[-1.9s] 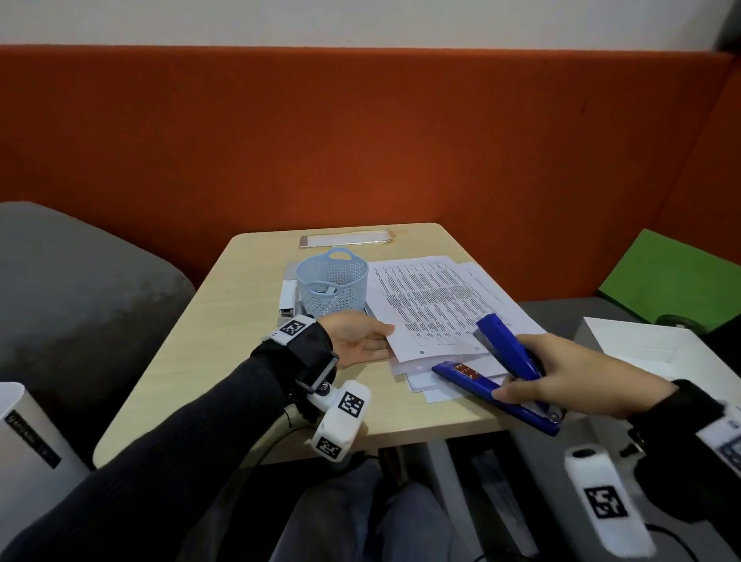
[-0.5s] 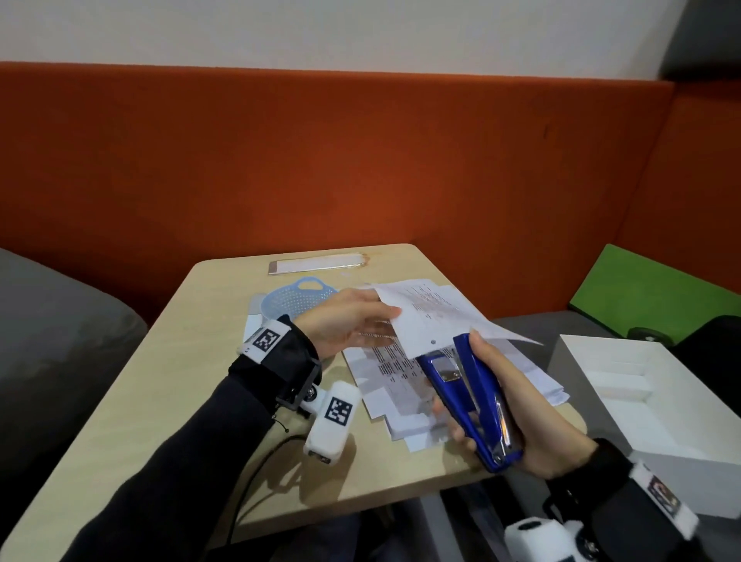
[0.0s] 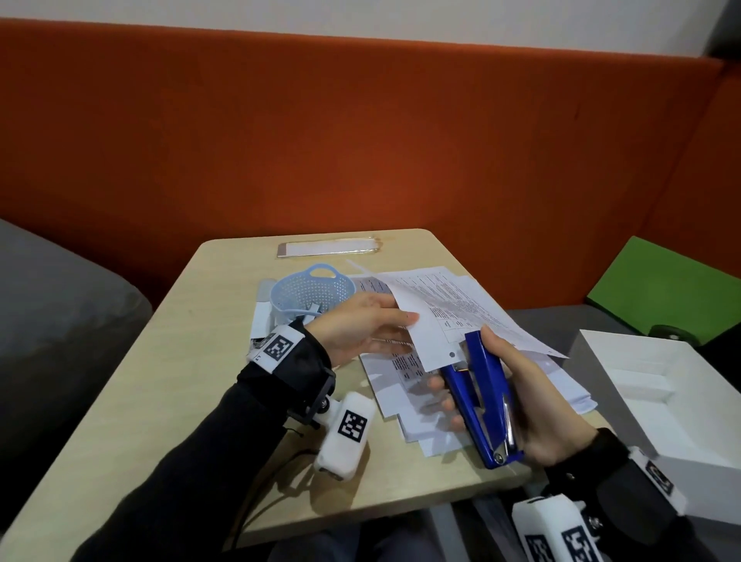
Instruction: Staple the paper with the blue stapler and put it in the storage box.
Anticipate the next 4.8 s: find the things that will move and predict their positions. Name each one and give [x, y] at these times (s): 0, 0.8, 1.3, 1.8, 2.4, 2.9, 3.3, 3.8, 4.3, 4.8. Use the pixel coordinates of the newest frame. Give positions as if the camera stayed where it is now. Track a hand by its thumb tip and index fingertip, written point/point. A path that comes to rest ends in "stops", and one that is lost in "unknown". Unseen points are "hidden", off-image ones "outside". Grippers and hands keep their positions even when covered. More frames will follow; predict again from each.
blue stapler: [484, 400] [475, 422] [474, 415] [480, 423] [483, 417] [485, 422] [488, 424] [486, 421] [487, 391] [468, 363]
printed paper sheet: [452, 311] [451, 317] [444, 314] [442, 316] [443, 316] [439, 316] [442, 320] [436, 313] [442, 290] [433, 290]
left hand: [418, 318]/[427, 316] [415, 329]/[424, 325] [409, 329]/[418, 325] [403, 328]/[414, 324] [401, 330]/[411, 324] [400, 333]/[412, 327] [401, 336]/[413, 329] [400, 327]/[414, 319] [391, 286]/[408, 278] [391, 283]/[408, 276]
right hand: [482, 327]/[436, 366] [468, 344]/[437, 375] [499, 344]/[440, 352] [482, 340]/[439, 363] [493, 335]/[433, 352] [488, 338]/[436, 354] [474, 338]/[443, 368] [501, 344]/[443, 354] [445, 322]/[481, 380] [469, 323]/[530, 354]

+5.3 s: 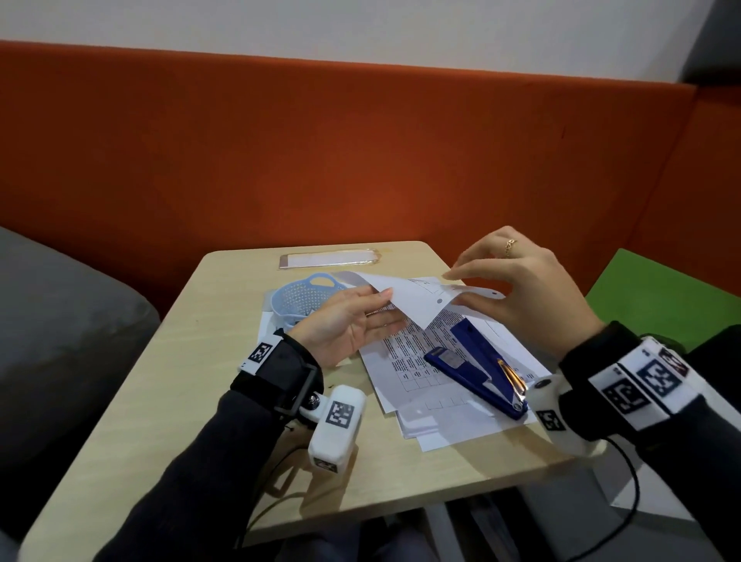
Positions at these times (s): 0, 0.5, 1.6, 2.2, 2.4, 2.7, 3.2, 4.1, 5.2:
printed paper sheet: [423, 294] [401, 293] [395, 297] [407, 295] [411, 286] [413, 288] [474, 231] [367, 305] [334, 317]
left hand: [392, 290]/[407, 287] [396, 273]/[383, 251] [383, 274]/[383, 272] [372, 261]/[376, 261] [378, 264]/[380, 255] [382, 278]/[380, 269] [399, 246]/[350, 192] [375, 273]/[383, 259] [334, 280]/[335, 269]
right hand: [450, 299]/[450, 280] [401, 294]/[409, 298] [400, 283]/[410, 294] [421, 273]/[432, 275] [429, 262]/[434, 268] [428, 282]/[439, 280] [536, 193]/[527, 215] [371, 299]/[364, 289] [350, 346]/[355, 282]

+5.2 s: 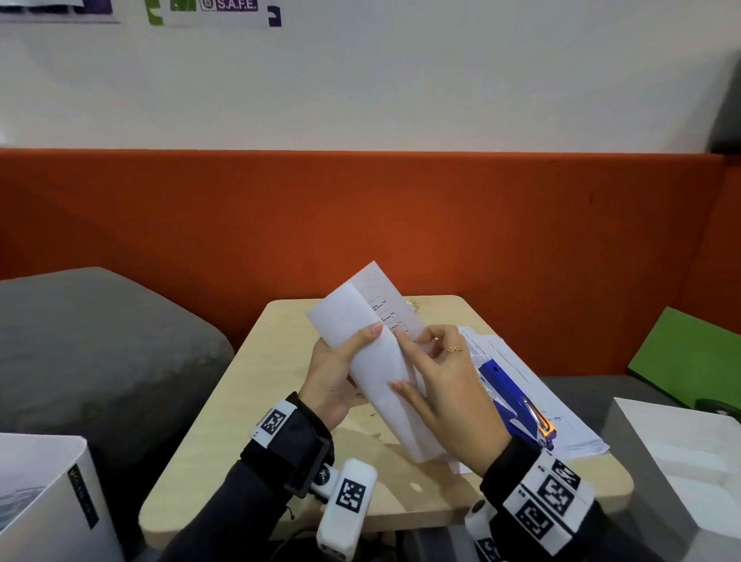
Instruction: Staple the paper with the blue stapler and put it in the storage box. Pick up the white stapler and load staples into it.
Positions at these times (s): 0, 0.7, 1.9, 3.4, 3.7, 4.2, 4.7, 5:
printed paper sheet: [380, 353] [331, 343] [73, 413] outside stops
light blue plastic basket: [346, 346] [346, 346] [346, 346] [346, 346] [357, 354] [358, 339] [352, 323] [350, 316]
left hand: [380, 326]/[380, 318] [334, 297]/[328, 290] outside [256, 366]/[257, 368] [324, 361]/[315, 363] [331, 363]/[313, 346] [325, 368]/[310, 364] [327, 359]/[330, 360]
right hand: [391, 379]/[396, 328] [345, 420]/[345, 338] [35, 391]/[52, 373] [332, 358]/[332, 354] [363, 360]/[385, 330] [359, 347]/[371, 341] [356, 331]/[361, 311] [364, 330]/[380, 316]

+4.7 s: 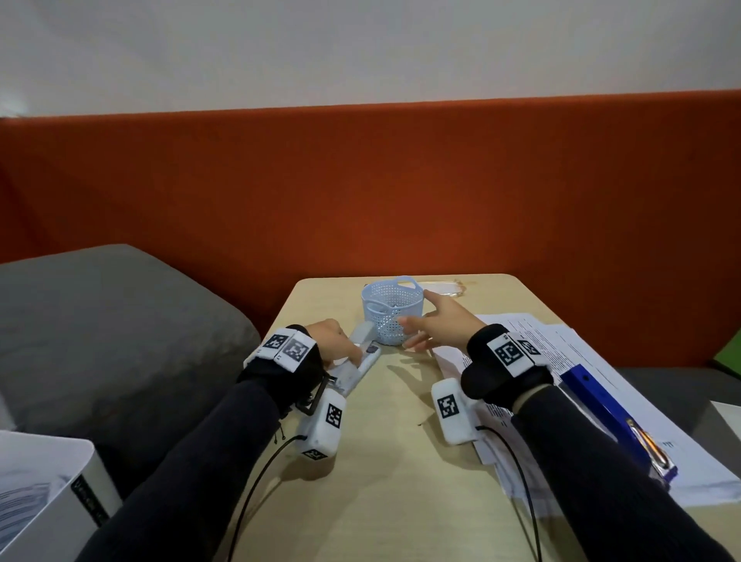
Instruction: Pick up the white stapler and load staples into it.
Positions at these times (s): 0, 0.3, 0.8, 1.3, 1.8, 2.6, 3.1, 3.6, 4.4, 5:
white stapler: [357, 357] [369, 357] [390, 344] [381, 339] [375, 333] [381, 331] [378, 326] [373, 345] [320, 325] [313, 334]
left hand: [361, 363]/[343, 355] [364, 354]/[367, 354] [389, 332]/[398, 331] [368, 319]/[381, 320] [346, 309]/[365, 294] [376, 328]/[384, 321] [375, 341]/[370, 303] [375, 336]/[384, 339] [275, 290]/[310, 283] [270, 290]/[305, 290]
right hand: [397, 320]/[403, 296] [407, 319]/[424, 301] [403, 339]/[409, 337] [408, 348]/[419, 338] [399, 361]/[388, 336] [398, 311]/[387, 322] [400, 323]/[384, 303] [390, 325]/[385, 315] [362, 387]/[370, 360] [405, 325]/[401, 318]

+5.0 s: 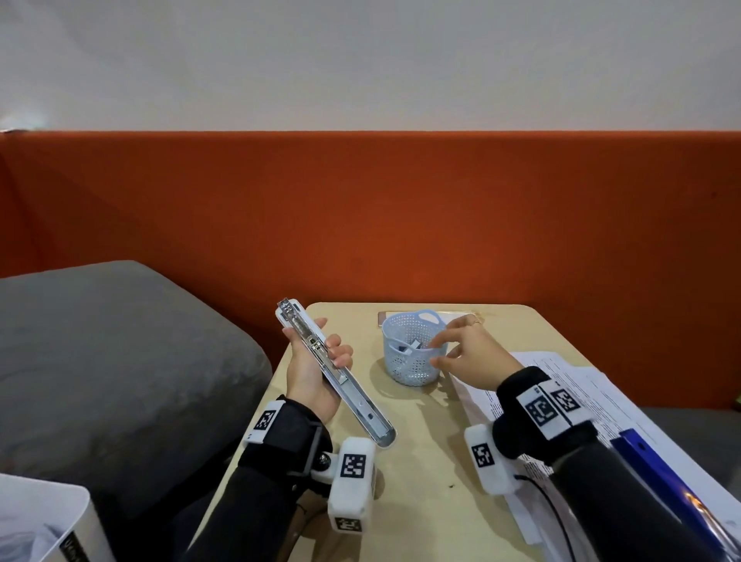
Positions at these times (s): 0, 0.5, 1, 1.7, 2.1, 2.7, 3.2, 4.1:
white stapler: [333, 369] [339, 376] [341, 377] [350, 381] [365, 380] [367, 383] stops
light blue plastic basket: [415, 348] [423, 396] [426, 381] stops
strip of staples: hidden hidden hidden [402, 317] [359, 316] [352, 312] [350, 321] [350, 319]
left hand: [289, 319]/[326, 320] [301, 323]/[336, 329] [301, 325]/[337, 329] [309, 325]/[345, 333] [330, 317]/[366, 326] [334, 322]/[368, 329] [336, 325]/[373, 332] [338, 324]/[375, 331]
right hand: [430, 361]/[425, 353] [446, 386]/[447, 385] [402, 397]/[397, 390] [406, 309]/[409, 319] [366, 315]/[368, 312] [359, 315]/[359, 311] [357, 327]/[358, 323] [358, 326]/[358, 324]

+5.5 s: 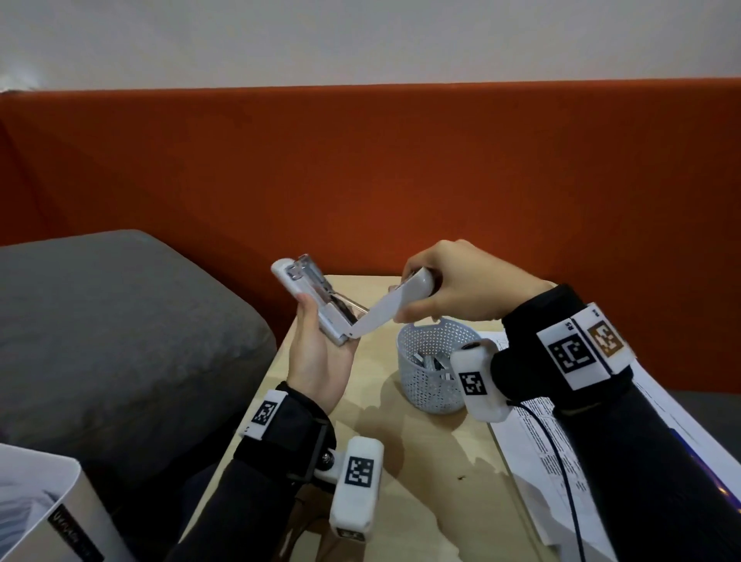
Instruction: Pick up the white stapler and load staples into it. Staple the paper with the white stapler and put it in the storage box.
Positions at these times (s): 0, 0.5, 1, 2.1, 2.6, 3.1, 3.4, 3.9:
blue stapler: [706, 469] [706, 469] [706, 469] [706, 469] [687, 491] [523, 449] [439, 452] hidden
white stapler: [345, 308] [378, 299] [396, 299] outside outside [738, 458] stops
left hand: [302, 291]/[324, 278] [359, 296]/[383, 280] [385, 308]/[398, 289] [661, 426]/[644, 384] [681, 470]/[666, 437] [544, 425]/[508, 404] [454, 424]/[428, 406] [532, 419]/[508, 418]
right hand: [395, 317]/[405, 303] [382, 313]/[394, 281] [401, 326]/[392, 260] outside outside/[686, 423] [733, 390]/[669, 415] [732, 390]/[669, 410] [735, 393]/[675, 404]

